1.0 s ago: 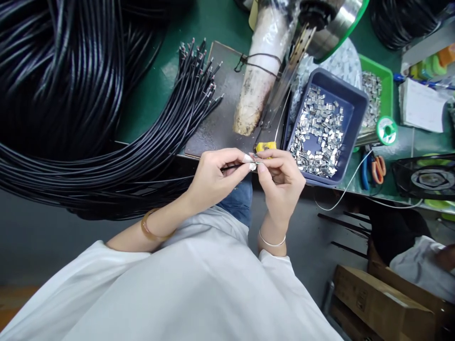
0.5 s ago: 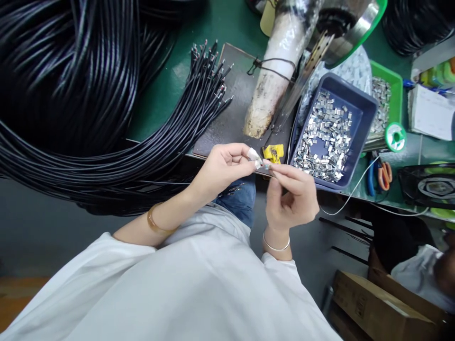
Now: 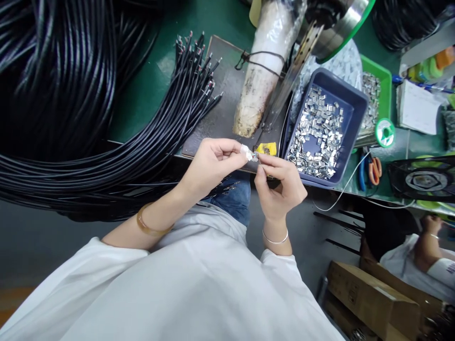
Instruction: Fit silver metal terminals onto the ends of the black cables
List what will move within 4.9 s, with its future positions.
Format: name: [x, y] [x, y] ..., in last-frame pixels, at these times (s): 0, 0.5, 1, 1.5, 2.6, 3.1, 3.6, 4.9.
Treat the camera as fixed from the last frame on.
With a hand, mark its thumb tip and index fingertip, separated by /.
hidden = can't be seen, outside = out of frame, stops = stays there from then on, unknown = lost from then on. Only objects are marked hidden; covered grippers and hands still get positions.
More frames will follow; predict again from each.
black cable: [229, 154] [233, 150] [232, 152] [232, 152] [233, 151] [232, 152] [233, 156] [230, 164]
thin silver solder wire: [341, 194] [339, 191] [339, 188] [339, 188] [339, 185] stops
left hand: [254, 159]/[251, 162] [251, 153]/[251, 156] [250, 154]/[252, 157] [251, 155]/[251, 157] [250, 157]/[249, 158] [250, 153]/[252, 158] [250, 157]/[250, 163] [245, 161]/[247, 163]
right hand: [259, 168]/[258, 169] [259, 162]/[259, 163] [257, 164]/[259, 166] [257, 162]/[258, 164] [255, 161]/[257, 163] [257, 158]/[258, 160] [259, 161]/[261, 159] [280, 167]/[291, 160]

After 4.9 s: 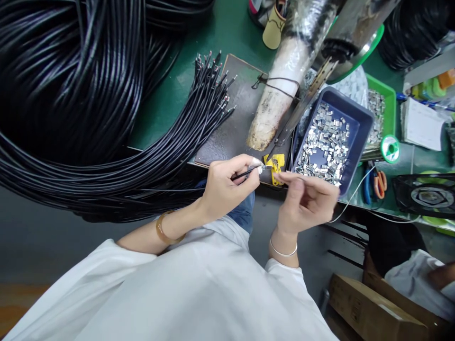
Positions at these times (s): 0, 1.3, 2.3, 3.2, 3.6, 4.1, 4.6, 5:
black cable: hidden hidden hidden [208, 110] [190, 108] [240, 181] [242, 172] [241, 176]
silver metal terminal: hidden hidden hidden hidden hidden hidden [287, 180] [268, 172]
thin silver solder wire: [350, 200] [350, 196] [350, 201] [359, 204] [378, 176] [365, 182] [360, 207] [356, 209]
left hand: [257, 172]/[259, 174] [259, 169]/[257, 174] [261, 166]/[259, 173] [223, 130]/[223, 120] [203, 120]/[203, 109] [261, 189]/[262, 184] [269, 175]/[259, 181] [265, 177]/[263, 179]
right hand: [291, 180]/[303, 175] [265, 175]/[270, 178] [267, 175]/[270, 178] [286, 197]/[288, 191] [332, 156]/[334, 158] [329, 155]/[326, 153] [298, 179]/[303, 186] [271, 175]/[269, 174]

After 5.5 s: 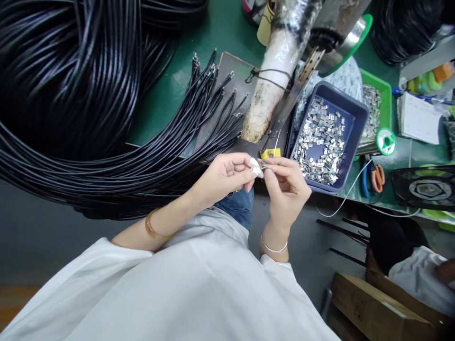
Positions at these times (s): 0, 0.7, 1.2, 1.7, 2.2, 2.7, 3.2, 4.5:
black cable: [240, 170] [239, 174] [239, 178] [237, 161] [239, 157] [241, 152] [242, 154] [237, 169]
silver metal terminal: [262, 166] [261, 172] [259, 177] [266, 162] [264, 158] [263, 153] [264, 157] [257, 170]
thin silver solder wire: [345, 199] [343, 200] [343, 201] [342, 198] [343, 193] [342, 189] stops
left hand: [268, 172]/[256, 176] [266, 184]/[250, 187] [266, 192]/[258, 191] [258, 165]/[259, 168] [259, 160]/[260, 161] [260, 155]/[261, 157] [260, 156]/[260, 158] [257, 173]/[252, 178]
right hand: [268, 170]/[267, 167] [262, 179]/[262, 174] [262, 179]/[262, 178] [278, 174]/[276, 173] [266, 169]/[267, 174] [264, 168]/[265, 169] [263, 167]/[264, 168] [257, 177]/[257, 180]

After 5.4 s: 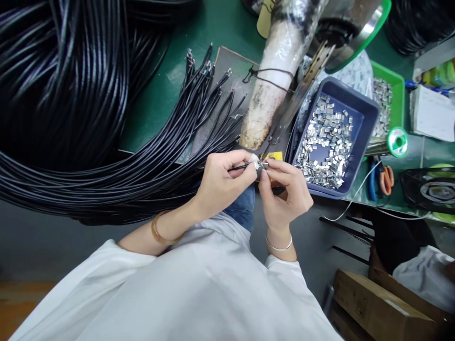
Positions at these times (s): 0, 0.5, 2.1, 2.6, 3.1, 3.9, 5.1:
black cable: [239, 168] [238, 169] [238, 169] [234, 211] hidden hidden hidden
black cable: hidden hidden hidden hidden [219, 143] [233, 176] [236, 183]
silver metal terminal: [264, 165] [262, 164] [258, 164] [251, 210] hidden hidden hidden
silver metal terminal: hidden hidden hidden hidden hidden [275, 175] [267, 180]
thin silver solder wire: [350, 204] [349, 202] [350, 198] [371, 175] [371, 178] [356, 215] [355, 214]
left hand: [255, 167]/[259, 171] [255, 167]/[258, 172] [252, 168]/[256, 167] [242, 211]/[248, 210] [225, 146]/[227, 144] [258, 183]/[251, 181] [261, 188]/[258, 185]
right hand: [263, 173]/[264, 173] [261, 175]/[265, 175] [258, 174]/[261, 176] [347, 192]/[366, 188] [314, 150]/[317, 151] [280, 181]/[284, 184] [275, 185]/[277, 187]

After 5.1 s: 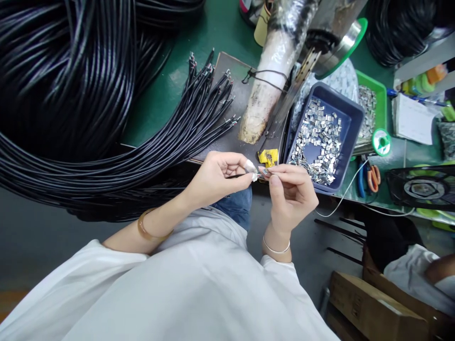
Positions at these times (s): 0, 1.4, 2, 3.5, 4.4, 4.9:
black cable: [235, 175] [234, 161] [235, 157] [233, 156] [235, 159] [233, 160]
silver metal terminal: [264, 172] [258, 162] [259, 156] [260, 154] [258, 159] [259, 160]
thin silver solder wire: [342, 198] [340, 193] [338, 190] stops
left hand: [259, 180]/[255, 177] [256, 165]/[253, 168] [255, 158]/[258, 162] [256, 158]/[255, 163] [255, 162]/[255, 165] [255, 162]/[255, 166]
right hand: [272, 177]/[274, 178] [258, 174]/[261, 175] [259, 166]/[260, 164] [261, 162]/[261, 161] [264, 168]/[266, 167] [260, 168]/[263, 168]

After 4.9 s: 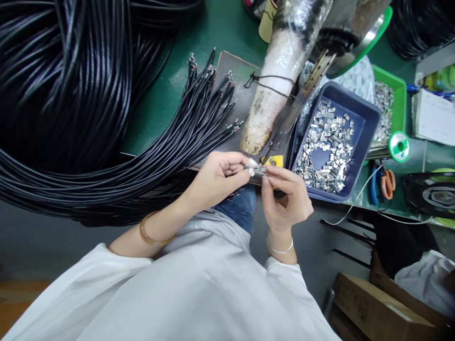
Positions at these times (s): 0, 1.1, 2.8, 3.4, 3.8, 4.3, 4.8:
black cable: [235, 170] [234, 183] [239, 208] hidden hidden hidden hidden
black cable: hidden hidden hidden [222, 148] [224, 150] [228, 251] [238, 183]
silver metal terminal: [262, 170] [261, 180] [258, 209] hidden hidden hidden hidden
silver metal terminal: hidden hidden hidden hidden hidden [338, 151] [278, 187]
thin silver solder wire: [351, 206] [350, 219] [368, 193] [359, 200] [365, 193] [356, 209] [368, 231]
left hand: [257, 173]/[257, 177] [253, 183]/[249, 190] [247, 211]/[249, 213] [217, 151]/[225, 153] [222, 156]/[226, 158] [247, 260]/[245, 266] [262, 189]/[259, 186]
right hand: [263, 178]/[266, 180] [265, 192]/[261, 185] [344, 209]/[375, 201] [325, 148]/[328, 153] [326, 153]/[331, 156] [336, 150]/[340, 156] [287, 193]/[288, 195]

